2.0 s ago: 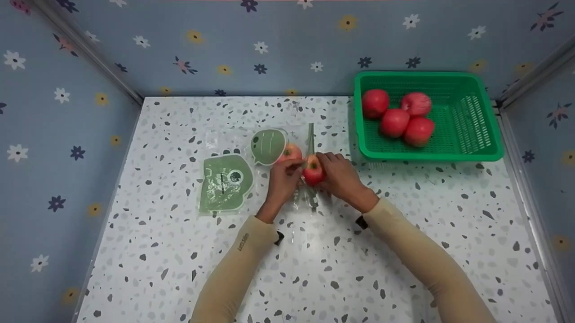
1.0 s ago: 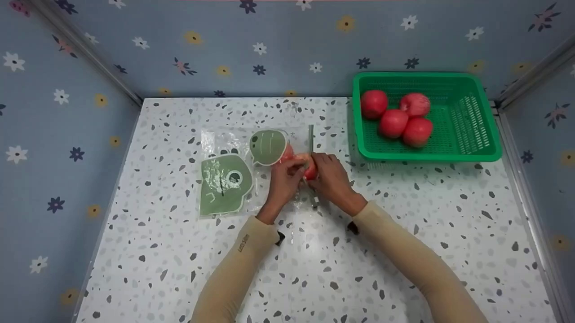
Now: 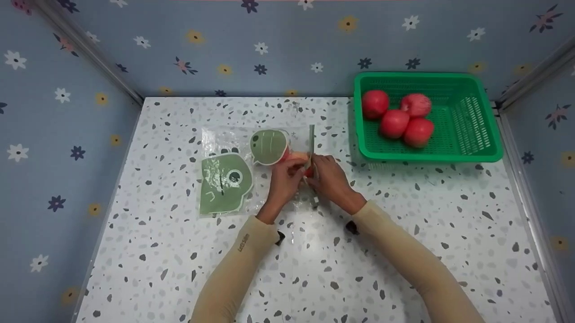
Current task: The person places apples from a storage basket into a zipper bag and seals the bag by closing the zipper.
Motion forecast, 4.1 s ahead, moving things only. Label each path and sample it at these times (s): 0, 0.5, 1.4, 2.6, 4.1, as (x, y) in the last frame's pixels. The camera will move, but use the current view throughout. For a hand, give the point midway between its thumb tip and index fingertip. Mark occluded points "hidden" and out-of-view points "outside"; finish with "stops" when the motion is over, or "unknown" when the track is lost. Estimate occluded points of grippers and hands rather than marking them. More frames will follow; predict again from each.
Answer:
right hand: (301, 162) (300, 162) (302, 161) (356, 132) (416, 126)

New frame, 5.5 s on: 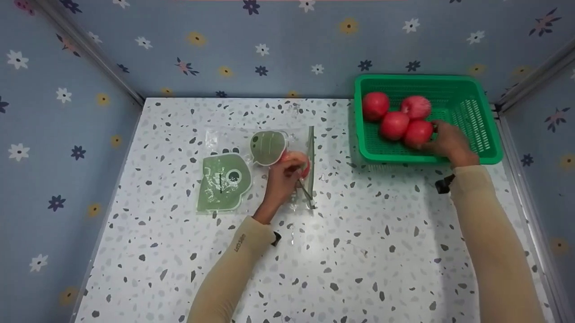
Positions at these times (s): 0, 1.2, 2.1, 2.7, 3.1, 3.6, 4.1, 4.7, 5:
red apple: (418, 134) (419, 137) (420, 135) (416, 130) (408, 129) (397, 128) (388, 129) (374, 131) (364, 134)
right hand: (417, 130) (414, 133) (416, 132) (412, 132) (405, 128) (397, 126) (386, 126) (371, 128) (361, 131)

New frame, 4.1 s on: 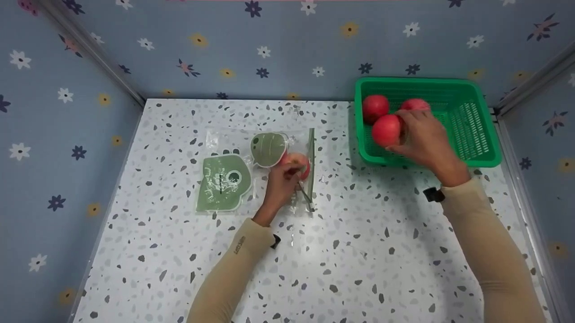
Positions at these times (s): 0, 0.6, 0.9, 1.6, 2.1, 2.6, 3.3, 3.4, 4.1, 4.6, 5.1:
red apple: (296, 165) (296, 165) (296, 165) (296, 165) (296, 165) (296, 165) (296, 165) (296, 165) (292, 165) (288, 164) (282, 165)
red apple: (388, 131) (374, 133) (365, 136) (347, 145) (336, 155) (329, 164) (321, 169) (321, 168) (317, 170) (314, 169) (310, 167)
right hand: (386, 128) (371, 130) (361, 133) (343, 142) (332, 151) (324, 159) (317, 165) (317, 165) (312, 165) (309, 163) (306, 158)

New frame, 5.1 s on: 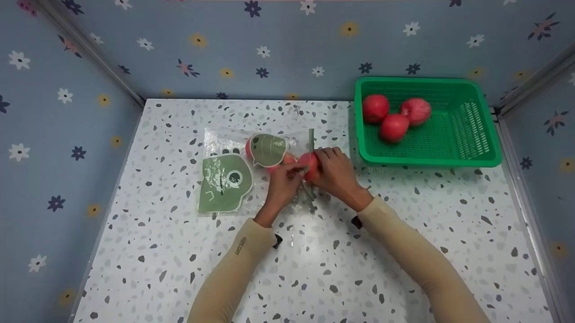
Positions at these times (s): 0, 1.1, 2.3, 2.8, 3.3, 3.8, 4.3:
red apple: (282, 165) (275, 167) (265, 170) stops
red apple: (310, 167) (307, 165) (297, 158) stops
right hand: (306, 158) (304, 161) (300, 158) (300, 156) (300, 156) (314, 153) (328, 145)

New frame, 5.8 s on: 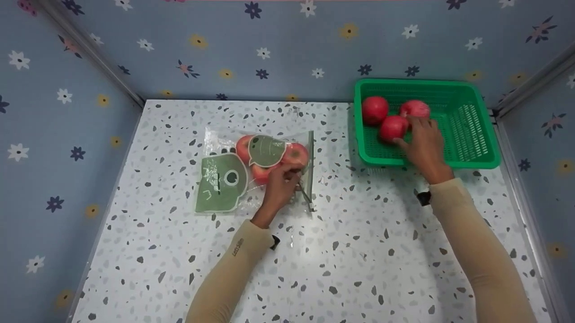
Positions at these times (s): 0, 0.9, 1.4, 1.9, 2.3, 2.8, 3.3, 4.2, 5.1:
right hand: (394, 124) (396, 128) (393, 127) (388, 126) (386, 126) (386, 127) (382, 131) (386, 128) (377, 126)

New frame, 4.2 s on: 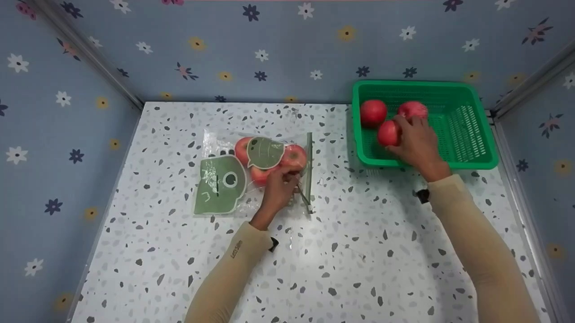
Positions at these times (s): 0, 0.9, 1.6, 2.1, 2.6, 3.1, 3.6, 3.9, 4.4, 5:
red apple: (391, 135) (381, 132) (366, 135) (348, 145) (333, 160) (323, 172) (316, 178) (313, 178) (310, 179) (305, 179)
right hand: (385, 130) (376, 127) (359, 132) (340, 143) (326, 158) (315, 171) (309, 175) (307, 174) (304, 173) (300, 173)

